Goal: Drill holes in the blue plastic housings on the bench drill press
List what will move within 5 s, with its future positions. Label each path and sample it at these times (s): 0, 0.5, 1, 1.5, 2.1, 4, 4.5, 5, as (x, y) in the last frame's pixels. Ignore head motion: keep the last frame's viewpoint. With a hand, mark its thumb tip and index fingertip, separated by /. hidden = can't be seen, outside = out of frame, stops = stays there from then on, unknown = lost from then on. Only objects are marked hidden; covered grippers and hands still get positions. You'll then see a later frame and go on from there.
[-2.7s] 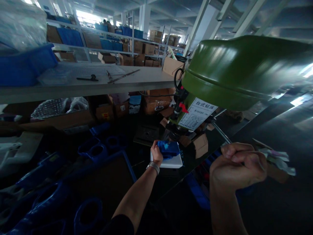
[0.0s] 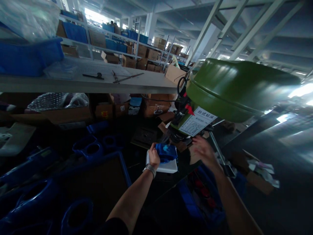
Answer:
blue plastic housing: (166, 152) (166, 153) (167, 165) (101, 155) (78, 151) stops
blue plastic housing: (77, 218) (77, 218) (77, 218) (77, 218) (98, 195) (166, 156) (166, 150) (166, 151)
left hand: (155, 148)/(160, 146) (155, 151)/(158, 149) (153, 162)/(159, 158) (48, 172)/(59, 166) (93, 200)/(97, 188) (154, 150)/(157, 148) (156, 144)/(158, 143) (157, 145)/(159, 144)
right hand: (194, 147)/(197, 138) (173, 161)/(173, 148) (175, 172)/(175, 157) (114, 150)/(118, 151) (100, 202)/(102, 183) unknown

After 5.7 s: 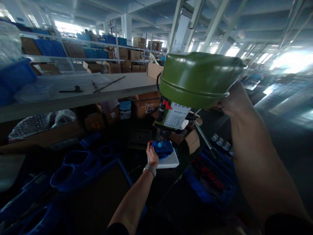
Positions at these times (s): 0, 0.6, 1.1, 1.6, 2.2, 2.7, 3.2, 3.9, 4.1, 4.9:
metal drill press feed handle: (199, 113) (206, 109) (209, 110) (208, 114) (206, 122) (204, 127) (202, 128) stops
right hand: (216, 80)/(211, 91) (230, 83)/(225, 92) (234, 91)/(229, 102) (236, 101)/(230, 112) (232, 126)/(228, 137) (226, 139)/(220, 148) (222, 146)/(214, 151) (218, 150)/(212, 154) (217, 150)/(210, 155) (216, 152)/(208, 156)

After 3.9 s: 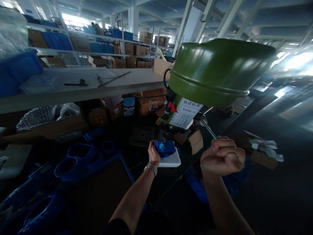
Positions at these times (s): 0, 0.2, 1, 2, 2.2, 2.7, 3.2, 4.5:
metal drill press feed handle: (209, 129) (208, 130) (208, 130) (207, 131) (204, 131) (207, 115) (215, 124) (215, 124)
right hand: (228, 153)/(220, 157) (227, 154)/(218, 158) (226, 156)/(216, 159) (221, 159)/(212, 160) (213, 157)/(206, 158) (248, 77)/(242, 85) (171, 156)/(170, 139) (117, 195)/(117, 179)

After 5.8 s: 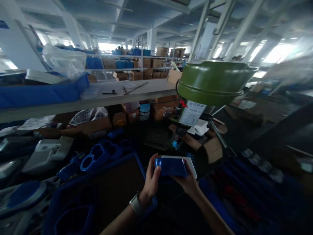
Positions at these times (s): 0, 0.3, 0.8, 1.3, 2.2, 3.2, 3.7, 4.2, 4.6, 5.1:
blue plastic housing: (172, 167) (177, 166) (175, 156) (175, 148) stops
metal drill press feed handle: (215, 117) (215, 117) (215, 117) (215, 117) (214, 108) (216, 103) (218, 105) (219, 113) (219, 120) (216, 125)
left hand: (157, 168)/(156, 157) (165, 159)/(168, 157) (163, 152)/(166, 150) (164, 146)/(167, 144) (166, 143)/(171, 143) stops
right hand: (172, 174)/(175, 161) (190, 161)/(185, 160) (187, 153)/(183, 151) (187, 146)/(183, 144) (285, 82)/(245, 91) (257, 90)/(248, 96) (260, 100)/(247, 107) (258, 115)/(244, 123) (249, 132)/(237, 141) (241, 143)/(230, 149)

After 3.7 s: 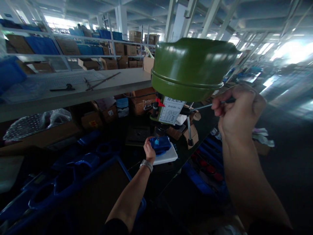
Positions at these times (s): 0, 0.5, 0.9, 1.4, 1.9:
metal drill press feed handle: (202, 107) (202, 113) (200, 118) (198, 123) (195, 124)
right hand: (234, 91)/(223, 100) (234, 108)/(221, 118) (226, 126)/(216, 137) (219, 138)/(209, 145) (217, 143)/(205, 148)

